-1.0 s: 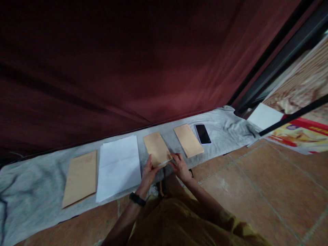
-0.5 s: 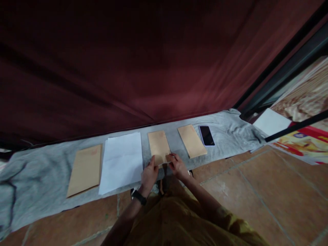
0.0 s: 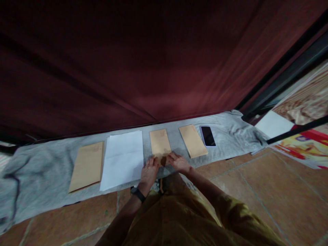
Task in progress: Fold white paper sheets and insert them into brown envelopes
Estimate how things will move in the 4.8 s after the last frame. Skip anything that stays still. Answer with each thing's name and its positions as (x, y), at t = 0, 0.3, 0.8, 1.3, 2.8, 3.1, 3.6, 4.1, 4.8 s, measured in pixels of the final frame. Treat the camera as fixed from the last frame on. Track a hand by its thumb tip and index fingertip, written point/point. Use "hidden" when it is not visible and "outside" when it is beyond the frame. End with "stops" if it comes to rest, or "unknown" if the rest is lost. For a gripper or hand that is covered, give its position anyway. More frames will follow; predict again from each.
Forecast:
left hand: (157, 165)/(158, 159) (156, 166)/(158, 159) (159, 167)/(159, 160) (156, 164)/(157, 159) (161, 174)/(158, 164) (164, 174)/(166, 163) (163, 174)/(161, 163) (167, 174)/(167, 161) (164, 174)/(162, 162)
right hand: (170, 162)/(166, 160) (170, 162)/(166, 160) (170, 165)/(166, 161) (170, 159)/(168, 160) (173, 169)/(170, 160) (169, 169)/(166, 160) (169, 170)/(167, 161) (170, 169)/(168, 161) (172, 168)/(169, 159)

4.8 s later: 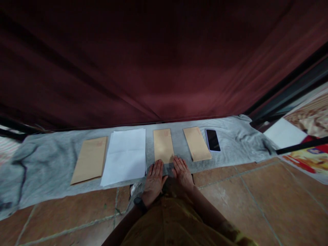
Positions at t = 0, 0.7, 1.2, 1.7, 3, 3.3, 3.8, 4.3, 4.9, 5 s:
left hand: (165, 175)/(163, 163) (162, 172)/(161, 163) (159, 163)/(155, 153) (162, 163)/(161, 160) (167, 158)/(166, 151) (161, 161)/(160, 152) (166, 180)/(169, 168) (168, 179)/(169, 167) (167, 180)/(169, 168) (164, 180)/(169, 168)
right hand: (173, 170)/(171, 161) (170, 172)/(168, 162) (170, 172)/(168, 162) (170, 169)/(167, 160) (170, 168)/(165, 162) (169, 169)/(166, 162) (169, 166)/(166, 157) (165, 153)/(163, 146) (165, 163)/(164, 153) (163, 174)/(162, 162)

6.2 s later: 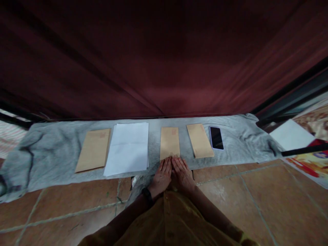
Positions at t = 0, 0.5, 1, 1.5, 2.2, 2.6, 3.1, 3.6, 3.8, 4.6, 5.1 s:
brown envelope: (170, 143) (168, 144) (168, 145) (168, 145) (169, 145) (169, 144) (170, 145) (172, 144) (175, 141) (207, 140) (205, 140)
left hand: (169, 174)/(173, 161) (170, 176)/(171, 162) (165, 175)/(166, 162) (157, 174)/(165, 162) (157, 174)/(164, 162) (168, 175)/(170, 161) (161, 164)/(161, 154) (166, 159)/(166, 150) (174, 158)/(170, 150) (175, 166)/(175, 164) (174, 168)/(175, 166)
right hand: (175, 172)/(172, 160) (178, 174)/(172, 162) (179, 175)/(175, 162) (182, 175)/(178, 161) (174, 174)/(171, 161) (176, 174)/(173, 161) (179, 174)/(176, 161) (177, 167)/(175, 157) (178, 163)/(175, 153) (204, 151)/(207, 158) (204, 152)/(203, 157)

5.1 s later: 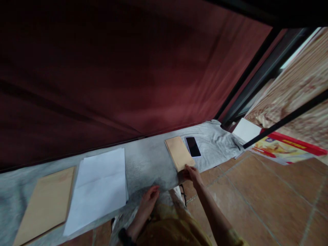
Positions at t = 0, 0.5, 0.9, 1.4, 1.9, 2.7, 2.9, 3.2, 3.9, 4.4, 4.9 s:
brown envelope: (180, 153) (179, 154) (174, 157) stops
white paper sheet: (100, 187) (100, 187) (98, 189) (109, 189) (108, 194) (116, 198) (127, 180) (140, 134) (148, 172) (144, 173) (147, 172)
left hand: (158, 191)/(160, 188) (141, 193)/(145, 186) (128, 200)/(116, 192) (137, 210)/(135, 194) (134, 214)/(137, 198) (140, 220)/(146, 204) (144, 220)/(144, 202) (119, 199)/(121, 186) (117, 193)/(120, 189) (129, 198)/(124, 188) (141, 209)/(146, 192)
right hand: (185, 164)/(185, 170) (184, 167)/(184, 173) (165, 178)/(168, 180) (136, 176)/(138, 178) (128, 175)/(130, 174) unknown

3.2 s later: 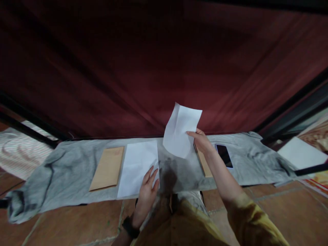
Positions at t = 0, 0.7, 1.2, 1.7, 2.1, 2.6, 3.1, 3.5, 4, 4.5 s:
white paper sheet: (182, 130) (178, 166) (175, 166) (177, 166) (177, 163) (177, 163) (178, 164) (179, 166) (177, 163) (177, 161)
left hand: (156, 180)/(158, 170) (155, 175)/(154, 173) (162, 182)/(157, 174) (170, 196)/(176, 183) (173, 188)/(182, 180) (173, 191)/(181, 183) (163, 191)/(171, 181) (160, 185)/(169, 181) (164, 179)/(166, 178) (165, 174)/(165, 175)
right hand: (187, 134)/(186, 132) (187, 168)/(186, 170) (193, 182)/(186, 175) (195, 184)/(189, 175) (195, 183)/(189, 172) (195, 189)/(189, 178) (197, 188)/(190, 179) (196, 187)/(192, 179) (195, 177)/(192, 175) (194, 175)/(192, 175)

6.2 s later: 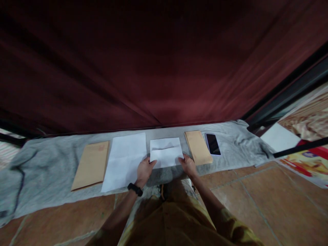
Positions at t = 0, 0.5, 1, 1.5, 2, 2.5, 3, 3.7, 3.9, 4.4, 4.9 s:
left hand: (155, 160)/(153, 163) (155, 158)/(150, 153) (169, 166)/(171, 159) (170, 165)/(170, 156) (169, 162)/(169, 154) (169, 159)/(169, 152) (168, 157)/(169, 150) (168, 156)/(168, 149) (168, 156)/(168, 149) (165, 156)/(165, 148) (164, 148)/(159, 141)
right hand: (180, 158)/(180, 158) (180, 157)/(182, 154) (180, 157)/(181, 154) (179, 155)/(181, 151) (179, 152)/(181, 150) (178, 150)/(181, 148) (178, 148)/(181, 147) (178, 147)/(181, 146) (178, 148)/(180, 143) (169, 151)/(170, 144) (169, 151)/(170, 144)

